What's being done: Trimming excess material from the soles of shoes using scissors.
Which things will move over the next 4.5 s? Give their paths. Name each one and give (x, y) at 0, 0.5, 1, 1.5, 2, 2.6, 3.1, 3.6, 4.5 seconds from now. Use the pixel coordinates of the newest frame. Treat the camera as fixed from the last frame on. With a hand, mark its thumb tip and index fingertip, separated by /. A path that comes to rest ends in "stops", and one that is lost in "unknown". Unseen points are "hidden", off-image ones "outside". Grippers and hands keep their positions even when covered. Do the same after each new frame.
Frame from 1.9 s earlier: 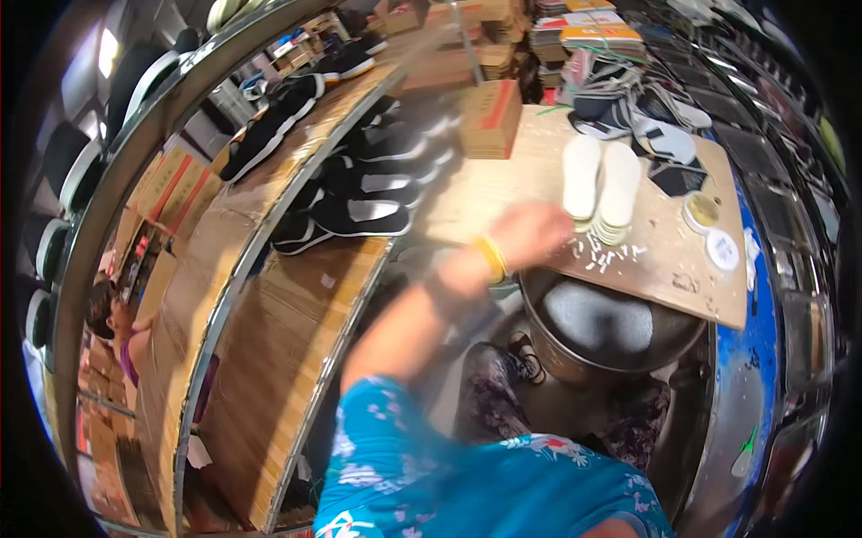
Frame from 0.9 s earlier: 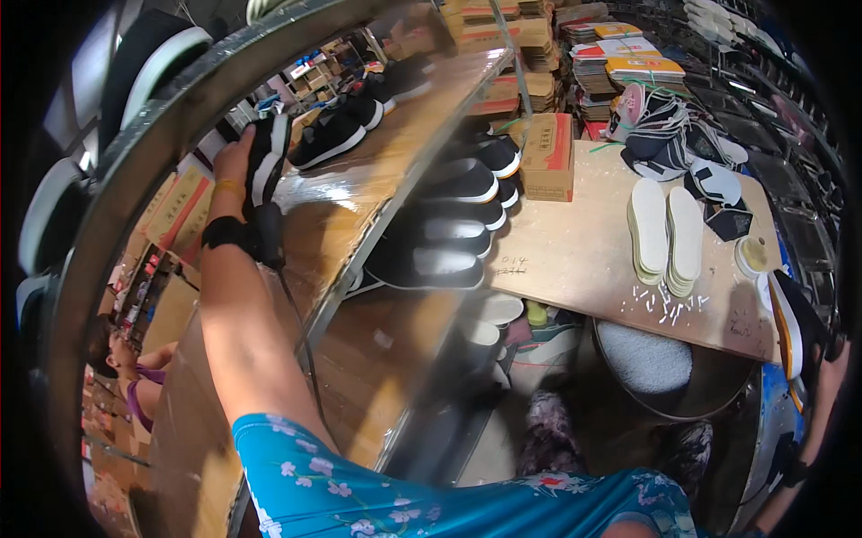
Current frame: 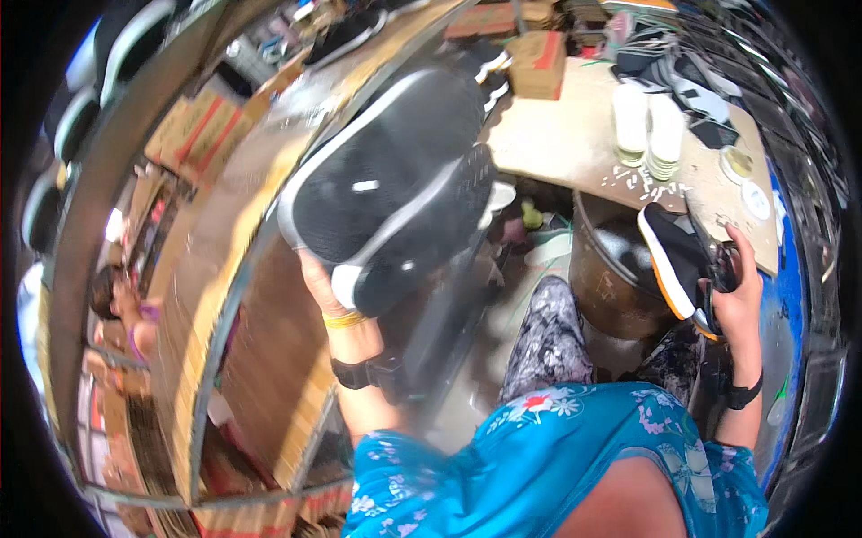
black-handled scissors: (721, 258) (716, 229) (633, 264) (640, 289) (725, 292) (698, 287) (676, 321) (672, 321) (651, 312)
pair of black shoes with black soles: (391, 188) (258, 339) (249, 370) stops
pair of black shoes with orange soles: (677, 262) (669, 242) (641, 232) (667, 228) (659, 239) (621, 265) (609, 260) (589, 232) (591, 242)
left hand: (310, 236)/(326, 206) (253, 341)/(243, 344) (319, 308)/(314, 294) (626, 260)/(616, 250) (660, 251)/(645, 243) (585, 275)/(598, 258) (577, 268)/(589, 252) (577, 269)/(586, 261) (597, 290)/(608, 282)
right hand: (710, 289)/(728, 227) (702, 251)/(717, 208) (648, 281)/(651, 241) (654, 309)/(654, 272) (715, 299)/(719, 283) (689, 312)/(699, 272) (671, 349)/(682, 310) (666, 345)/(676, 317) (647, 336)/(659, 310)

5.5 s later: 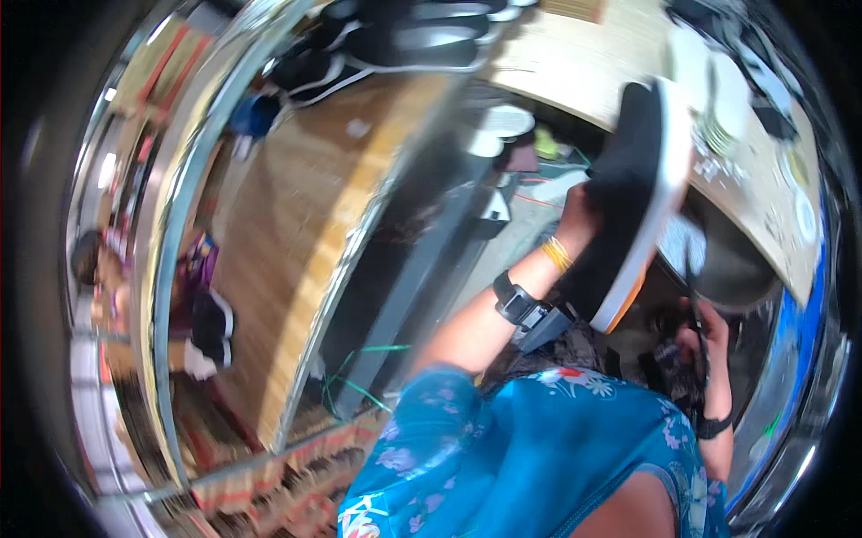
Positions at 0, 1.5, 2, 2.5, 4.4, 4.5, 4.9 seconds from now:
black-handled scissors: (692, 299) (758, 455) (742, 442) (710, 246) (689, 205) stops
pair of black shoes with orange soles: (633, 195) hidden hidden (232, 201) stops
left hand: (609, 199)/(613, 180) (692, 261)/(687, 251) (663, 210)/(652, 206) (579, 219)/(580, 203) (561, 236)/(561, 210) stops
right hand: (680, 333)/(682, 304) (748, 458)/(770, 442) (727, 451)/(749, 445) (702, 270)/(718, 234) (687, 227)/(700, 197) stops

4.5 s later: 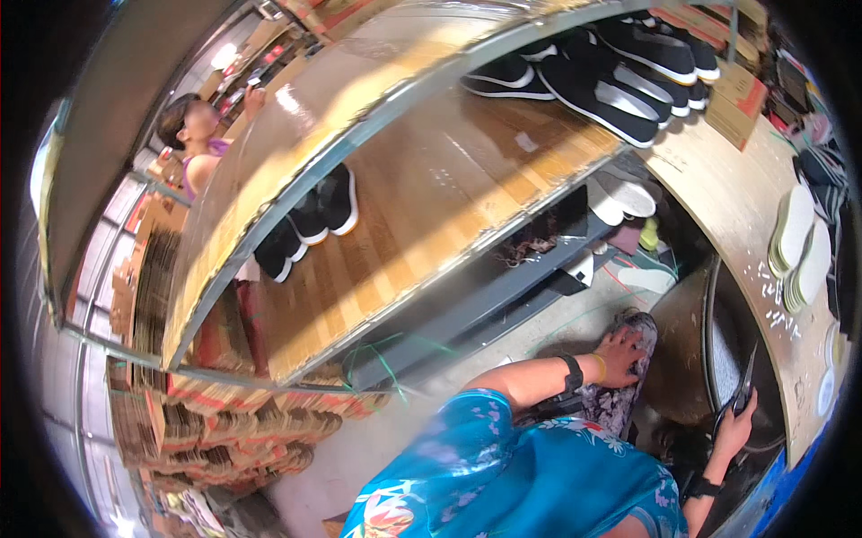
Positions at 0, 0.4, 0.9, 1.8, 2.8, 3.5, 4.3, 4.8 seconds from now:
left hand: (633, 380)/(643, 352) (631, 379)/(641, 351) (631, 379)/(641, 352) (631, 379)/(641, 351) (628, 377)/(639, 351) (631, 376)/(641, 351) (631, 377)/(641, 352) (620, 366)/(628, 341)

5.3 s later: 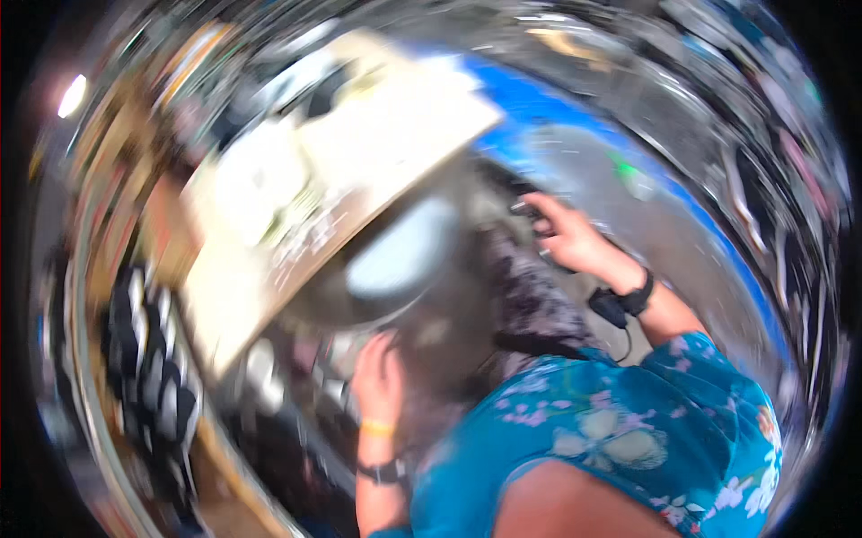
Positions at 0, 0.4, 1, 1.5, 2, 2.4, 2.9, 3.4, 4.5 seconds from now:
black-handled scissors: (528, 211) (732, 218) hidden hidden (332, 335) (409, 234) (419, 264) (406, 279) (370, 319)
pair of black shoes with orange soles: (754, 208) (761, 188) (733, 181) (644, 207) (287, 314) (294, 301) (298, 335) (311, 360) (267, 352)
left hand: (394, 352)/(389, 336) (399, 276)/(395, 277) (394, 276)/(390, 277) (401, 264)/(401, 259) (316, 327)/(311, 310) (349, 263)/(342, 285) (309, 361)/(302, 338) (315, 386)/(314, 363) (300, 354)/(320, 341)
right hand: (549, 240)/(530, 199) (727, 236)/(738, 204) (752, 203)/(755, 175) unknown

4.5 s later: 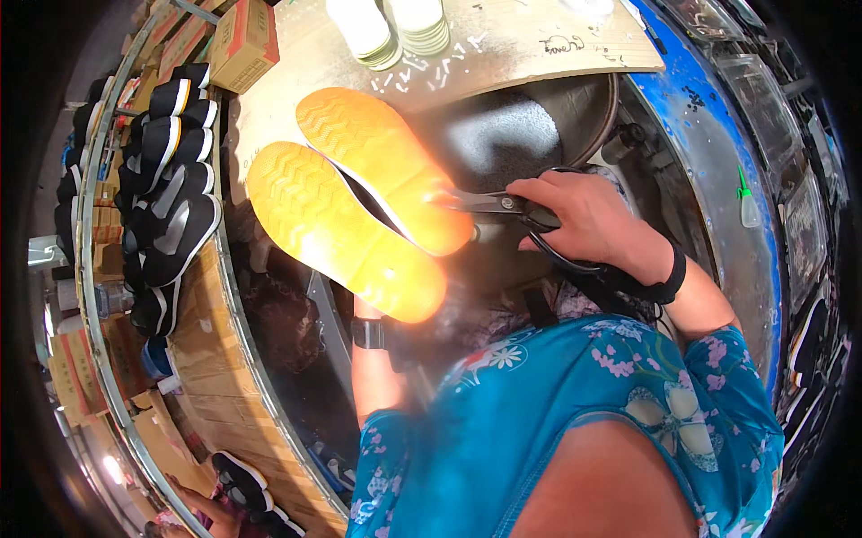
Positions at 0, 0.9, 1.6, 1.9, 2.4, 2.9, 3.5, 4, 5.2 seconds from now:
black-handled scissors: (509, 206) (489, 226) (587, 139) (558, 120) (583, 143) (549, 144) (506, 139) (518, 140) (536, 139)
pair of black shoes with orange soles: (364, 202) (388, 186) (442, 122) (441, 127) (440, 133) (270, 280) (106, 286) (135, 267) (106, 229)
left hand: (385, 215)/(415, 207) (438, 181)/(473, 170) (446, 130)/(441, 122) (469, 175)/(442, 159) (454, 224)/(435, 205) (360, 362)/(314, 361) (154, 390)/(142, 330) (170, 380)/(152, 319) (121, 273)/(116, 261)
right hand: (530, 241)/(520, 192) (518, 261)/(500, 212) (584, 146)/(572, 129) (561, 151)/(561, 125) (568, 155)/(570, 130) (547, 167)/(551, 135) (529, 155)/(514, 119) (537, 152)/(523, 120) (559, 153)/(544, 119)

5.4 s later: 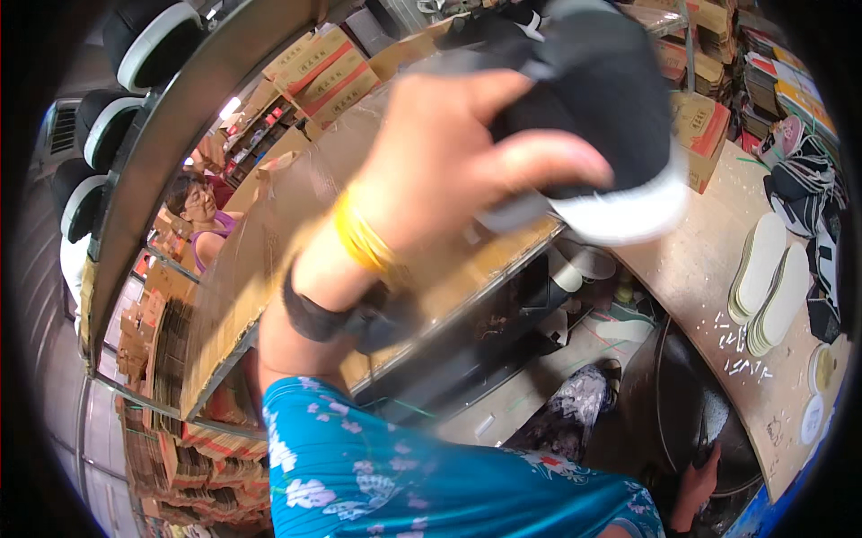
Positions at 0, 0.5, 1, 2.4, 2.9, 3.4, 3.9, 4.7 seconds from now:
black-handled scissors: (703, 444) (696, 436) (696, 440) hidden hidden hidden (631, 387) (636, 399)
pair of black shoes with orange soles: (586, 128) (350, 107) (389, 67) hidden (383, 51) stops
left hand: (521, 190)/(496, 133) (369, 93)/(350, 91) (393, 61)/(379, 46) (670, 395)/(659, 388) (665, 381)/(651, 375) (673, 382)/(666, 378) (647, 336)/(646, 322) (646, 330)/(646, 305)

